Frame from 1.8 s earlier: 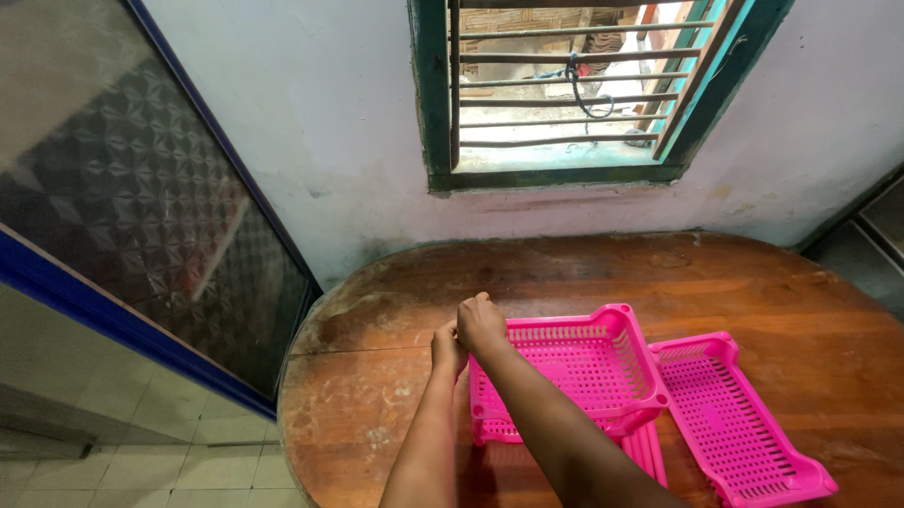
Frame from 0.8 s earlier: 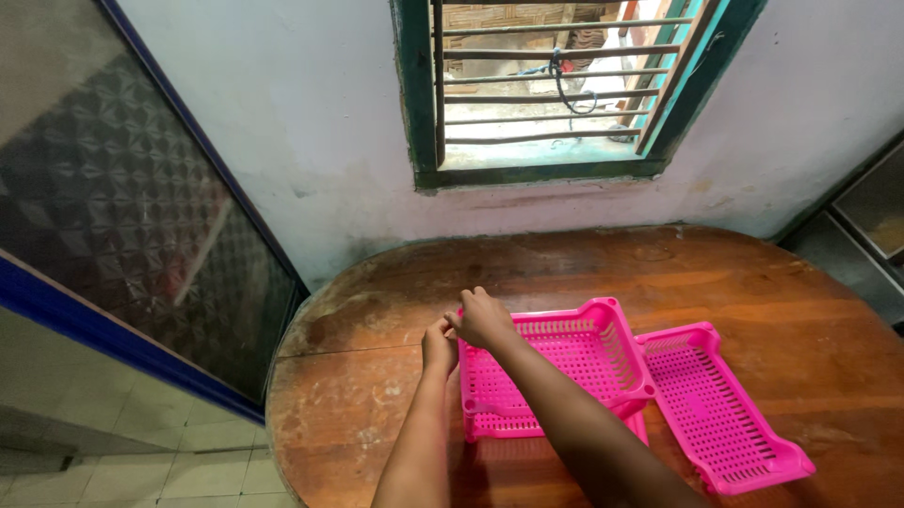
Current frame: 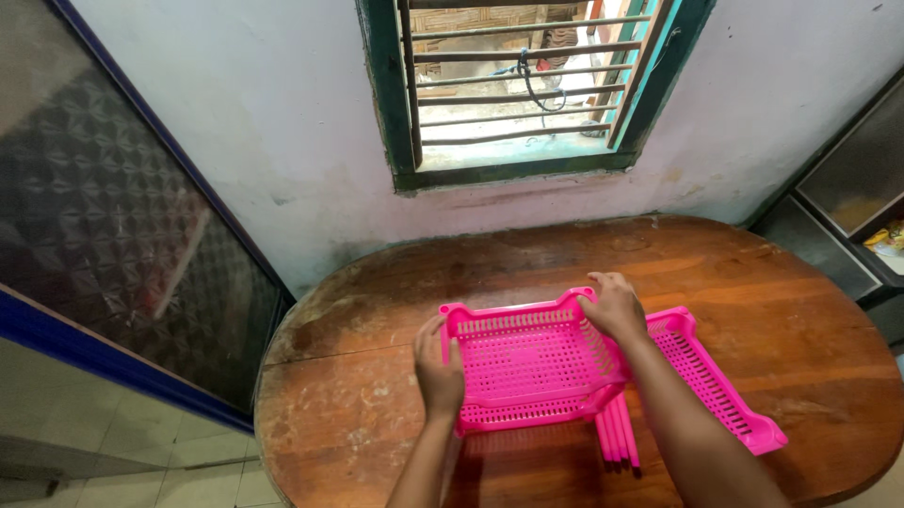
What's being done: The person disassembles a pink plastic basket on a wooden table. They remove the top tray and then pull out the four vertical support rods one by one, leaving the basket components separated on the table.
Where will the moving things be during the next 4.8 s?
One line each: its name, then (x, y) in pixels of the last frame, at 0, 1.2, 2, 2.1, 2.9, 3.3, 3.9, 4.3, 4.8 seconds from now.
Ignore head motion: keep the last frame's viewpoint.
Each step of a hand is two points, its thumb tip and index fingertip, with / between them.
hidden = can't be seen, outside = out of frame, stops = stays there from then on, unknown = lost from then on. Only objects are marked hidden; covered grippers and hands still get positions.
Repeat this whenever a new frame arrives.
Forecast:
pink two-tier plastic basket rack: (527, 363) (526, 365) (525, 366) (525, 365) (527, 363) (523, 364) (524, 365) (519, 364) (497, 353)
left hand: (452, 341)/(444, 322) (614, 409)/(615, 404) (614, 408)/(611, 399) (612, 409)/(611, 403) (613, 410)/(611, 404) (613, 405)/(613, 394) (609, 406)/(609, 398) (606, 407)/(603, 406) (565, 437)/(557, 423)
right hand: (581, 296)/(591, 273) (581, 312)/(594, 295) (578, 313)/(593, 297) (579, 313)/(593, 299) (582, 310)/(591, 303) (578, 294)/(599, 306) (573, 294)/(594, 303) (595, 296)/(584, 304) (594, 333)/(584, 326)

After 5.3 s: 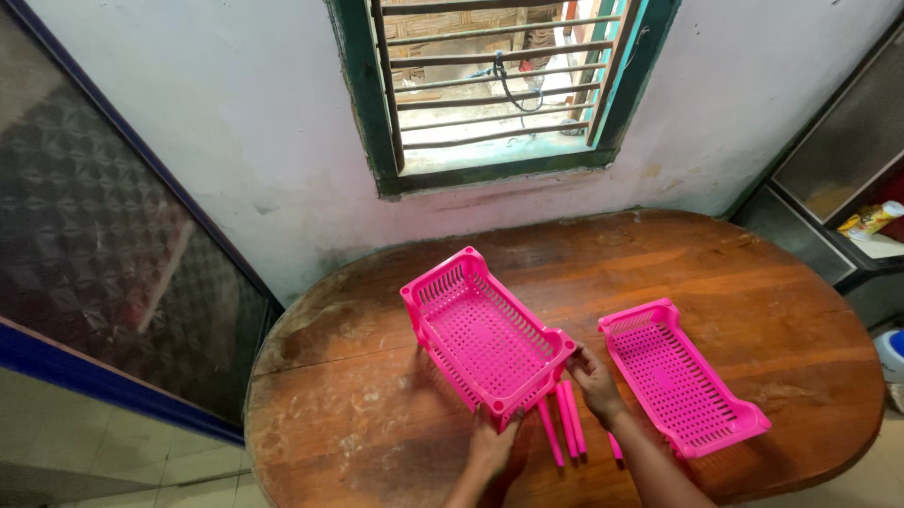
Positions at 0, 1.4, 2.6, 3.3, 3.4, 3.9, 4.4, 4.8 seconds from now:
pink two-tier plastic basket rack: (483, 337) (481, 337) (474, 350) stops
bunch of pink plastic rods: (571, 422) (592, 406) (607, 399) (603, 401) (602, 398) (600, 392) (589, 389) (591, 384)
left hand: (516, 410)/(501, 394) (503, 410)/(505, 400) (460, 414)/(467, 431) (460, 418)/(470, 416) (459, 418)/(470, 413) (460, 419)/(468, 414) (460, 420)/(467, 420) (461, 419)/(466, 422)
right hand: (567, 361)/(561, 342) (565, 441)/(568, 427) (583, 437)/(588, 407) (584, 422)/(630, 398) (585, 418)/(638, 398) (582, 411)/(622, 402) (585, 413)/(608, 403) (581, 402)/(601, 402)

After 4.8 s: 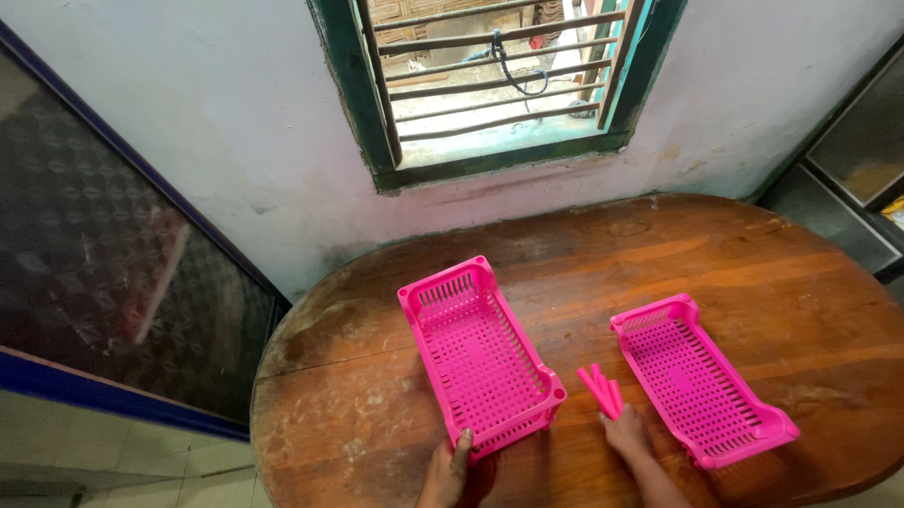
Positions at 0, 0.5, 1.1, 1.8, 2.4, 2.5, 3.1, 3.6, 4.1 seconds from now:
bunch of pink plastic rods: (605, 395) (673, 355) (697, 387) (687, 390) (697, 395) stops
left hand: (466, 432)/(473, 432) (465, 432)/(472, 431) (466, 434)/(474, 425) (490, 411)/(463, 379) (565, 410)/(557, 370) (566, 406)/(562, 370) (559, 399)/(565, 371) stops
right hand: (595, 408)/(617, 407) (654, 343)/(653, 348) (673, 377)/(676, 380) (678, 387)/(697, 395) (629, 370)/(642, 359) (598, 381)/(597, 369) (560, 401)/(556, 380) stops

